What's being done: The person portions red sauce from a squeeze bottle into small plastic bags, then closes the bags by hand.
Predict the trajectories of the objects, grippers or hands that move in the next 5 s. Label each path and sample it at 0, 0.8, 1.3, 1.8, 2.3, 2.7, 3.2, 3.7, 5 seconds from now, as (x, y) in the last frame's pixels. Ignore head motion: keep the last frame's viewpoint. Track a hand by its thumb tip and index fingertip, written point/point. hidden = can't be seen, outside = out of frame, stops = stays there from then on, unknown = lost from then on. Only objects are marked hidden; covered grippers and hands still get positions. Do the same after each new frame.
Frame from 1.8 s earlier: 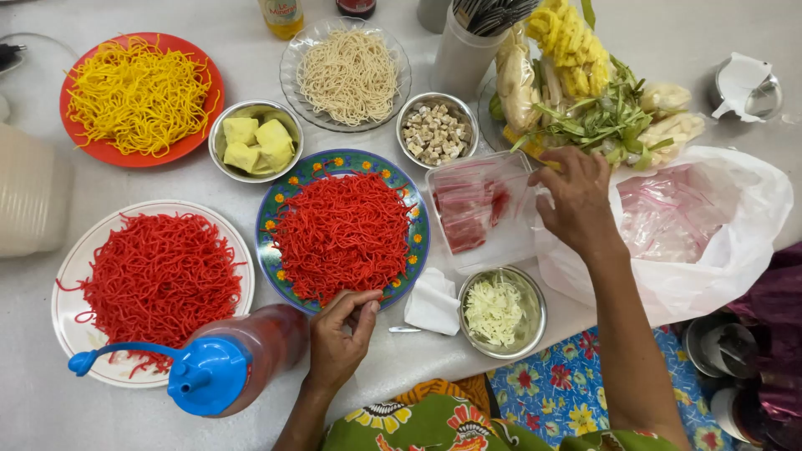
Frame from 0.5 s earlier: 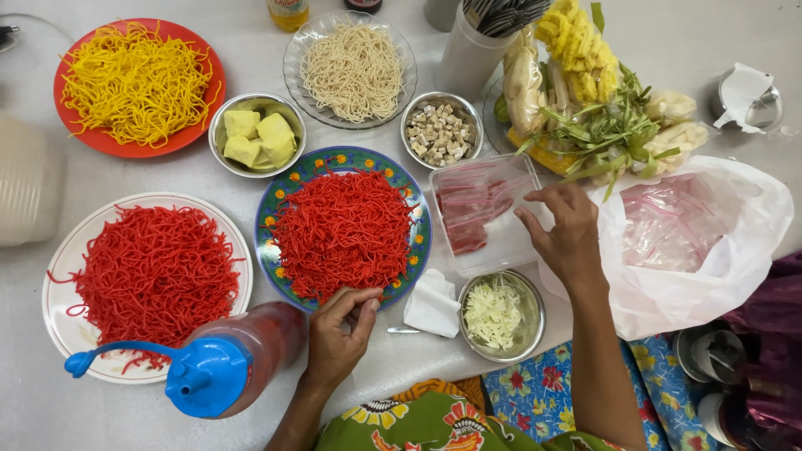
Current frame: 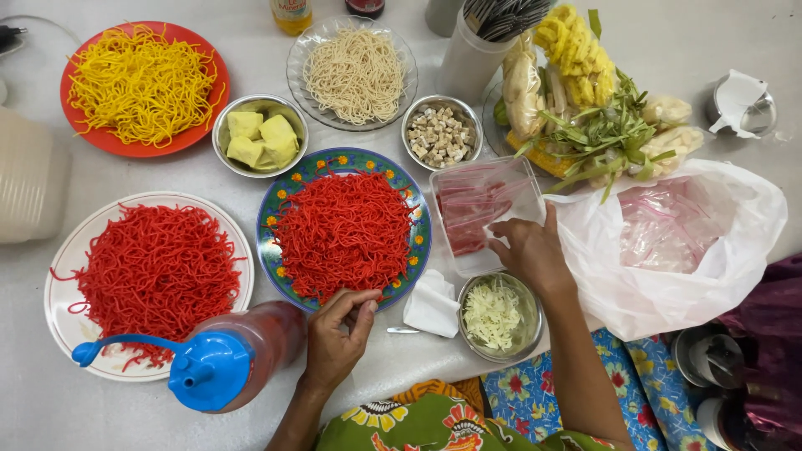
small clear zip bag: hidden hidden hidden hidden hidden hidden (671, 238) (690, 230) (424, 311)
left hand: (374, 306)/(379, 296) (388, 315)/(386, 321) outside/(435, 350) (380, 441)/(395, 324) (324, 356)/(354, 265) (427, 365)/(433, 337) (441, 402)/(447, 388) (435, 398)/(439, 386) (393, 300)/(401, 297)
right hand: (493, 243)/(493, 231) (482, 274)/(475, 282) (398, 323)/(420, 245) (358, 422)/(365, 303) outside/(336, 373) (502, 372)/(495, 357) (655, 251)/(666, 254) (688, 247)/(693, 255) (452, 329)/(456, 334)

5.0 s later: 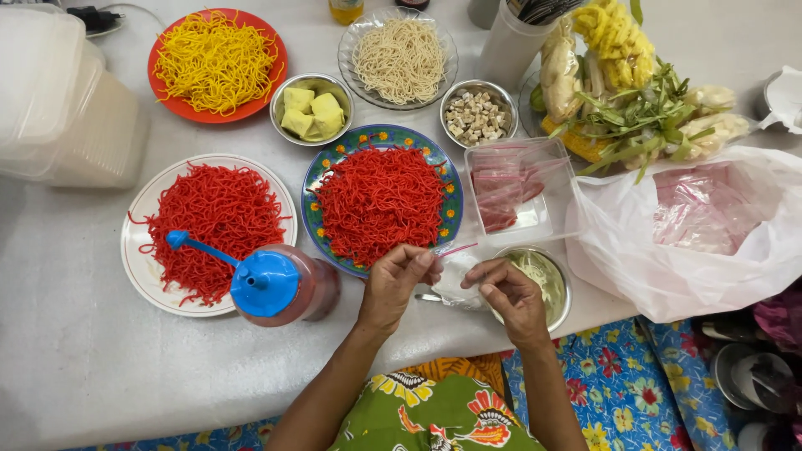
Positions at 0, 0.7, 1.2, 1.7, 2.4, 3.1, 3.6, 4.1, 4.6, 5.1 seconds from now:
small clear zip bag: (456, 269) (443, 294) (444, 273) (443, 277) (444, 276) (434, 271) (436, 280) (429, 271) (425, 267) (431, 258)
left hand: (427, 254)/(435, 255) (438, 274)/(440, 272) (415, 252)/(423, 252) (445, 274)/(445, 250) (427, 265)/(431, 261) (414, 260)/(420, 259) (434, 271)/(434, 253) (408, 253)/(412, 255) (397, 244)/(404, 250) (388, 243)/(378, 225)
right hand: (482, 288)/(486, 295) (464, 303)/(470, 308) (460, 299)/(470, 265) (455, 290)/(456, 272) (469, 274)/(464, 271) (449, 294)/(457, 262) (445, 297)/(436, 283) (451, 287)/(450, 276) (446, 286)/(446, 268) (454, 275)/(456, 267)

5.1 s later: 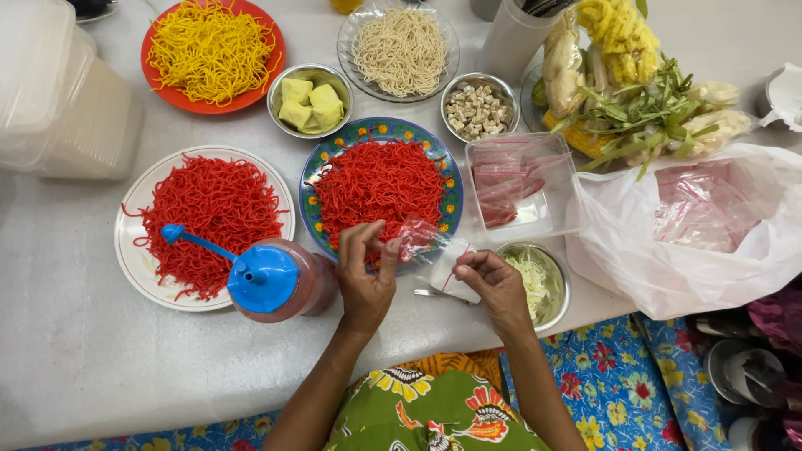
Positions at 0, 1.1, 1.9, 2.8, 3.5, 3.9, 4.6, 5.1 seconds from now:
small clear zip bag: (435, 252) (454, 264) (455, 263) (446, 262) (453, 261) (440, 271) (445, 275) (436, 298)
left hand: (393, 237)/(383, 218) (449, 286)/(449, 270) (446, 284)/(448, 284) (429, 267)/(427, 251) (436, 276)/(447, 271) (430, 276)/(439, 264) (419, 284)/(433, 286) (427, 306)/(438, 303)
right hand: (458, 269)/(460, 260) (440, 272)/(448, 278) (445, 279)/(452, 283) (441, 273)/(451, 274) (439, 279)/(460, 264) (430, 289)/(445, 226) (434, 300)/(459, 251) (421, 325)/(428, 267)

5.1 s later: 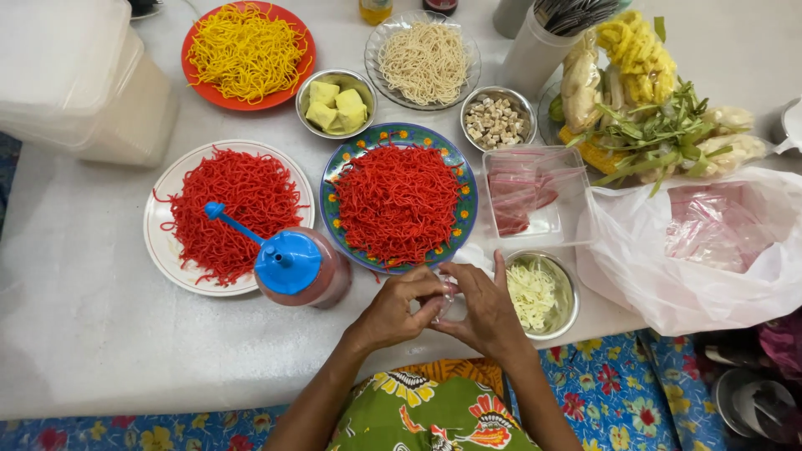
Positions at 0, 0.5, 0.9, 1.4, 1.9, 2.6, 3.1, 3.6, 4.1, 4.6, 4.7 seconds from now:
red sauce squeeze bottle with blue cap: (305, 268) (305, 268) (305, 268) (305, 268) (298, 268) (348, 279) (329, 264) (334, 248) (327, 245) stops
small clear zip bag: (449, 297) (454, 303) (456, 281) (454, 270) (454, 273) (465, 280) (462, 287) (456, 287) (449, 289) stops
left hand: (440, 303)/(451, 300) (440, 310)/(448, 303) (405, 347)/(402, 311) (348, 311)/(251, 264) (352, 278)/(265, 256) (347, 303)/(340, 242) (311, 260)/(363, 232) (316, 246)/(382, 225) (308, 244)/(376, 225) stops
right hand: (431, 323)/(442, 266) (435, 316)/(444, 285) (423, 306)/(447, 270) (422, 295)/(444, 254) (426, 299)/(447, 261) (431, 301)/(456, 260) (430, 311)/(451, 269) (425, 317)/(442, 276) (419, 318)/(436, 277) stops

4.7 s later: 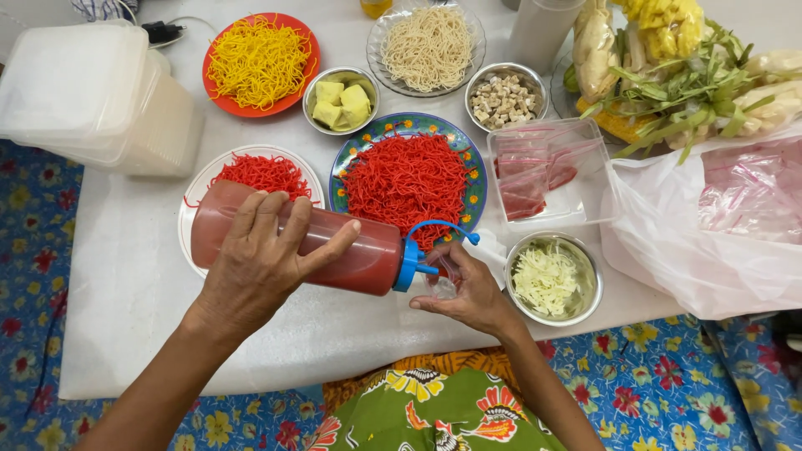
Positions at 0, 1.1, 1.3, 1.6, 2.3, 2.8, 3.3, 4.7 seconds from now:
red sauce squeeze bottle with blue cap: (308, 241) (328, 265) (329, 273) (330, 279) (317, 262) (299, 265) stops
small clear zip bag: (446, 278) (477, 264) (490, 259) (479, 258) (456, 271) (436, 283) (432, 299) (419, 274)
left hand: (295, 244)/(352, 219) (352, 304)/(301, 242) (351, 313)/(301, 251) (352, 317)/(301, 254) (366, 288)/(295, 247) (294, 429)/(289, 370) (390, 321)/(394, 272) (403, 279)/(397, 270)
right hand: (416, 309)/(430, 268) (467, 269)/(470, 229) (509, 253)/(487, 217) (476, 264)/(473, 225) (448, 278)/(449, 240) (430, 295)/(425, 253) (434, 332)/(418, 284) (439, 271)/(438, 266)

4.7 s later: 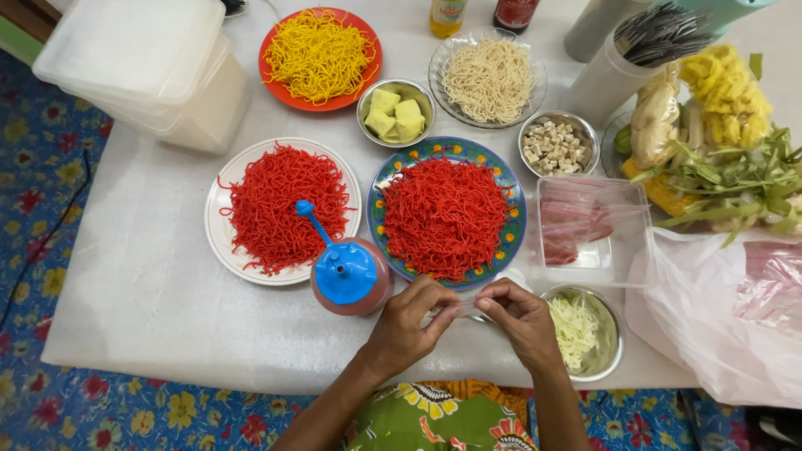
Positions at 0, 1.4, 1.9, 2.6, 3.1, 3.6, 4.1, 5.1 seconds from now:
left hand: (456, 311)/(454, 302) (462, 300)/(471, 295) stops

